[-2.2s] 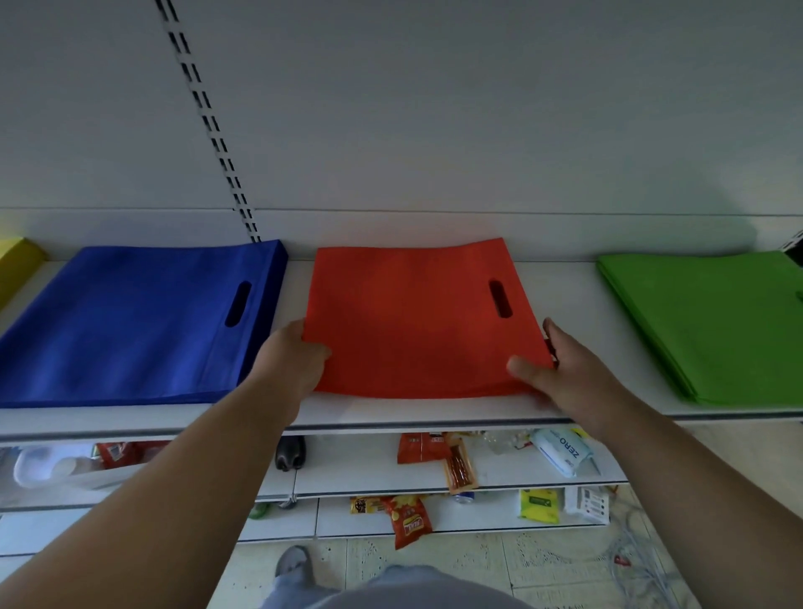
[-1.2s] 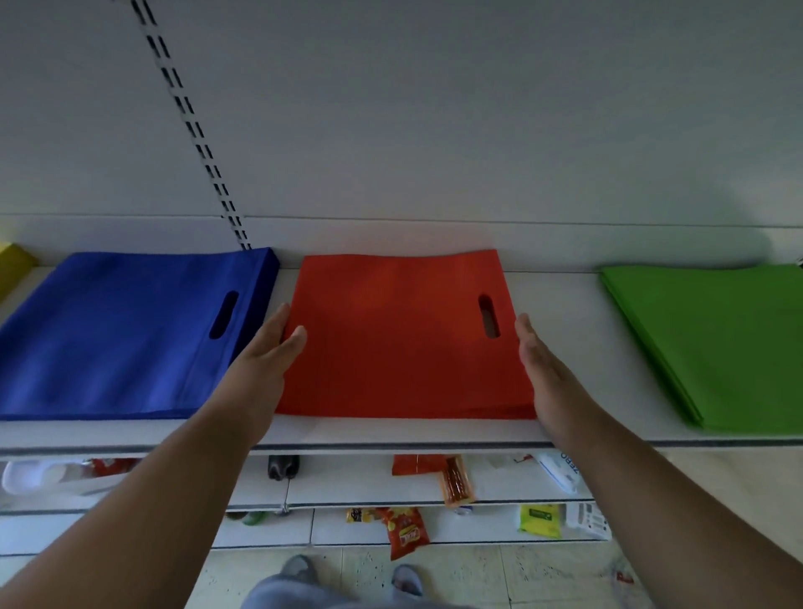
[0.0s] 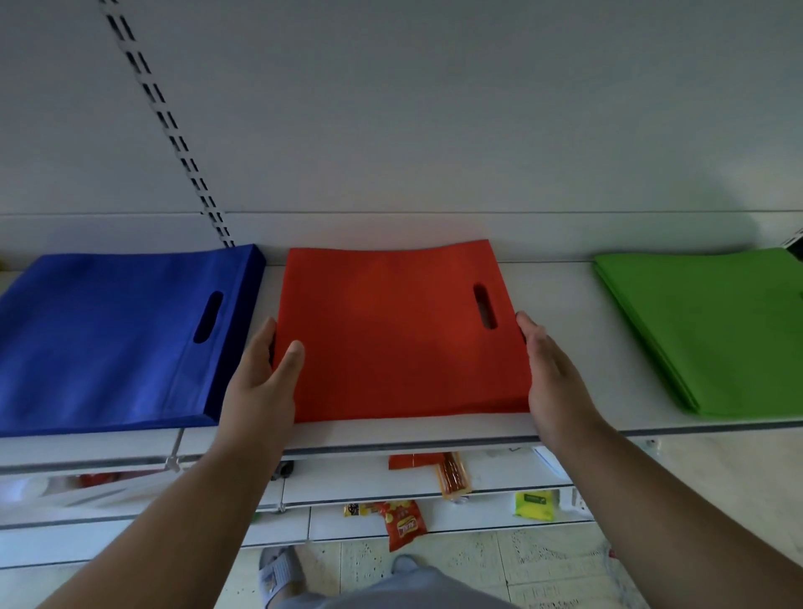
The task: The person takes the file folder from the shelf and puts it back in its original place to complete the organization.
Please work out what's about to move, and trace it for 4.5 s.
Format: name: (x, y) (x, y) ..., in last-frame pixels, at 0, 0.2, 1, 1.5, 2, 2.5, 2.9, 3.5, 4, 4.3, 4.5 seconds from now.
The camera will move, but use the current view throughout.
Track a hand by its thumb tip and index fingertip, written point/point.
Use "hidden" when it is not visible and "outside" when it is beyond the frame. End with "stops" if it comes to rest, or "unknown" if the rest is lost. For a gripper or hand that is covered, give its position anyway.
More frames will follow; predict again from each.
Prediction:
left hand: (297, 340)/(274, 311) (298, 335)/(287, 308) (299, 374)/(292, 336) (299, 373)/(295, 337) (300, 367)/(290, 333) (297, 369)/(287, 333) (306, 374)/(293, 337) (305, 372)/(304, 339) (300, 346)/(308, 340) (298, 330)/(306, 317) (300, 321)/(286, 288)
right hand: (528, 324)/(515, 310) (488, 365)/(520, 309) (496, 409)/(503, 355) (509, 392)/(486, 367) (447, 425)/(453, 372) (479, 403)/(501, 335) (487, 404)/(515, 314) (543, 345)/(517, 355) (506, 344)/(494, 330) (504, 308)/(503, 329) (510, 301)/(504, 317)

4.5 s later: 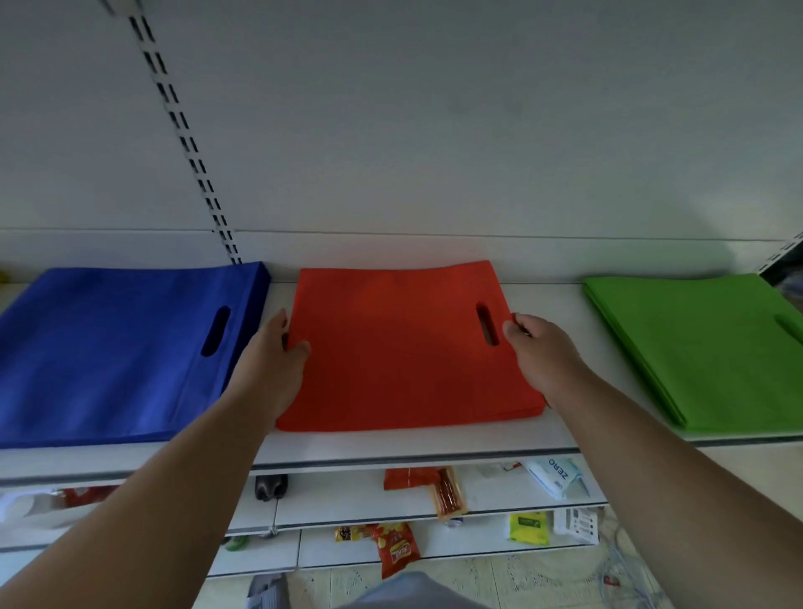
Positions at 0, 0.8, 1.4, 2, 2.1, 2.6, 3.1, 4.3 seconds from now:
left hand: (307, 335)/(293, 303) (312, 354)/(290, 315) (322, 301)/(325, 279) (345, 330)/(344, 288) (347, 338)/(338, 297) (352, 351)/(327, 308) (353, 352)/(328, 309) (380, 315)/(350, 272)
right hand: (506, 318)/(501, 334) (531, 330)/(508, 320) (504, 284)/(481, 296) (417, 289)/(417, 259) (379, 298)/(374, 268) (402, 314)/(426, 271) (431, 298)/(459, 261) (398, 333)/(411, 290)

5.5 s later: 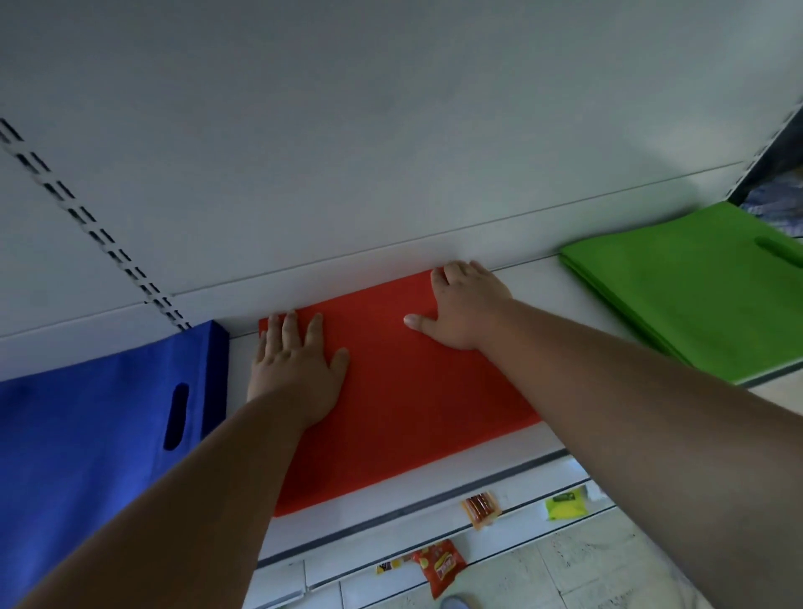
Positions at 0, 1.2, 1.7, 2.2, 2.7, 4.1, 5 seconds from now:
stack of green fabric bags: (700, 286) (700, 286) (700, 286) (700, 286) (700, 286) (629, 303) (627, 299)
left hand: (344, 344)/(313, 308) (361, 426)/(342, 368) (364, 422)/(347, 365) (560, 416)/(546, 379) (721, 339)/(661, 343) (661, 392)/(588, 324) (653, 387)/(598, 332)
right hand: (407, 316)/(439, 264) (434, 379)/(451, 309) (447, 357)/(465, 297) (642, 318)/(637, 254) (796, 277)/(770, 232) (790, 354)/(770, 284) (791, 344)/(769, 290)

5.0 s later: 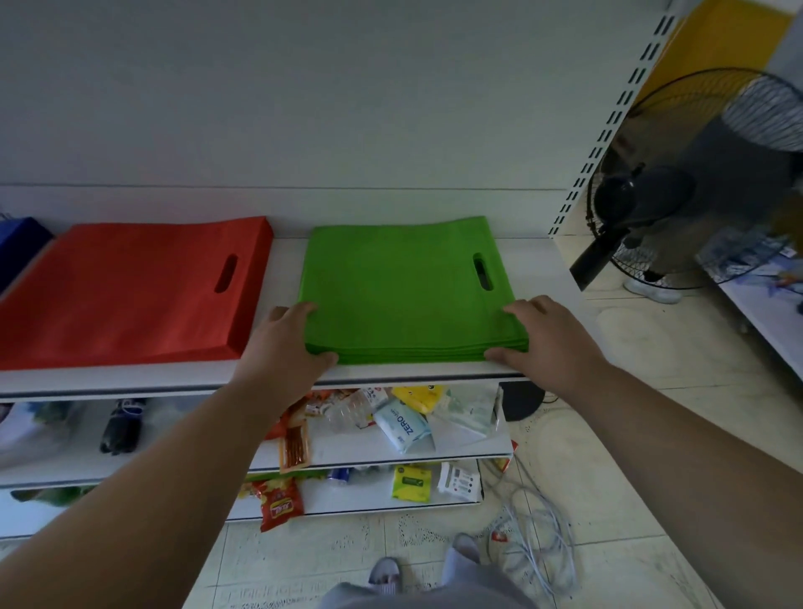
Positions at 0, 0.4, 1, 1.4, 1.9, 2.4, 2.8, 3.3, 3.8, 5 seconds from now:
left hand: (336, 354)/(313, 298) (337, 352)/(314, 295) (345, 339)/(322, 279) (359, 352)/(342, 301) (327, 336)/(330, 291) (349, 361)/(322, 298) (335, 359)/(330, 303) (316, 360)/(348, 335) (335, 342)/(375, 322) (355, 351)/(358, 321)
right hand: (485, 352)/(506, 305) (494, 355)/(508, 317) (480, 349)/(481, 327) (490, 319)/(477, 298) (507, 339)/(502, 293) (488, 356)/(505, 297) (498, 353)/(514, 310) (503, 349)/(507, 318) (480, 356)/(482, 328) (473, 353)/(477, 326)

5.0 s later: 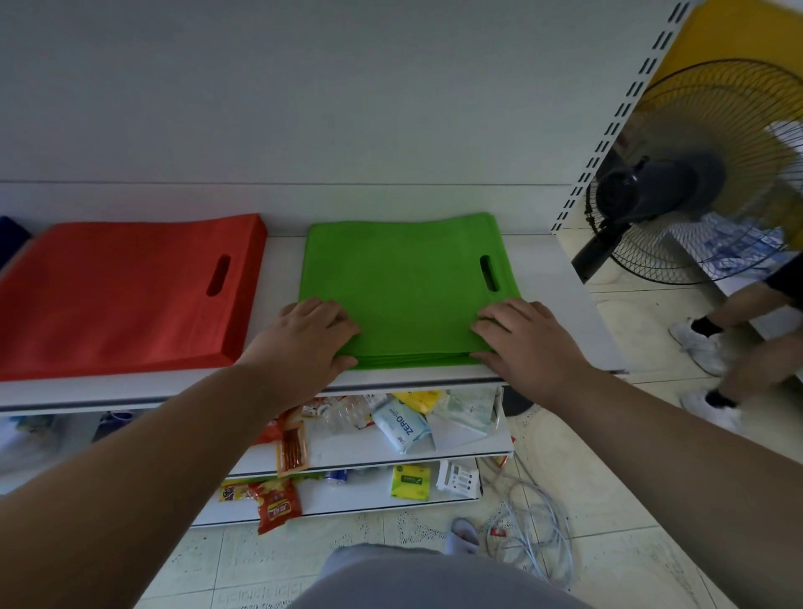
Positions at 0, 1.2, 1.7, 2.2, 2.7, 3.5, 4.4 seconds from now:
left hand: (357, 357)/(359, 324) (328, 315)/(324, 319) (319, 328)/(330, 314) (329, 324)/(333, 316) (334, 330)/(333, 303) (338, 367)/(324, 302) (318, 300)/(327, 297)
right hand: (478, 356)/(483, 328) (404, 367)/(424, 301) (484, 349)/(519, 291) (507, 357)/(520, 284) (508, 353)/(512, 325) (513, 358)/(517, 312) (507, 281)/(518, 280)

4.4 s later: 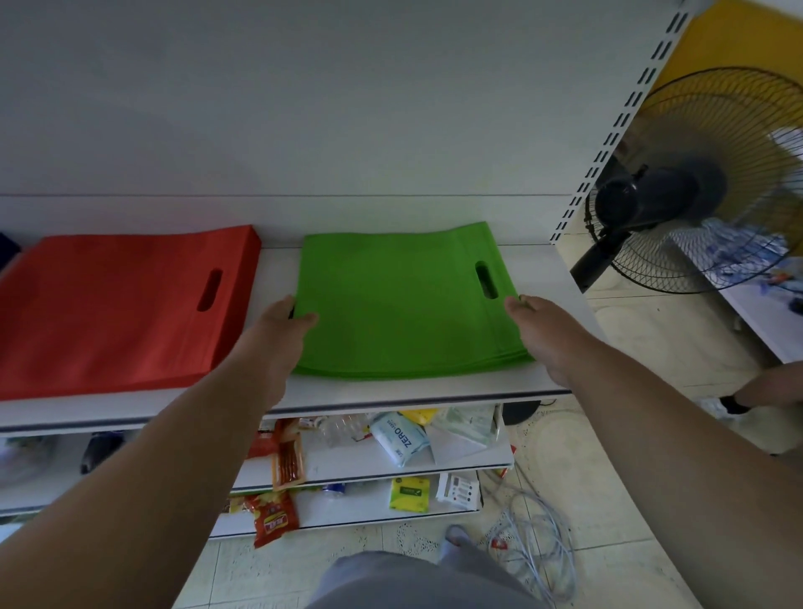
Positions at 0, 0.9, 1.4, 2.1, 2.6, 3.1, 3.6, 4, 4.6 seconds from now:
left hand: (311, 315)/(321, 312) (305, 302)/(310, 296) (315, 309)/(295, 285) (312, 254)/(303, 256) (319, 270)/(334, 258) (314, 276)/(324, 272) (313, 314)/(292, 285) (321, 329)/(298, 299) (297, 336)/(296, 324)
right hand: (505, 294)/(516, 293) (509, 270)/(502, 279) (533, 275)/(503, 276) (509, 223)/(487, 239) (507, 226)/(489, 239) (513, 236)/(482, 256) (526, 283)/(510, 276) (499, 329)/(514, 293) (475, 373)/(500, 298)

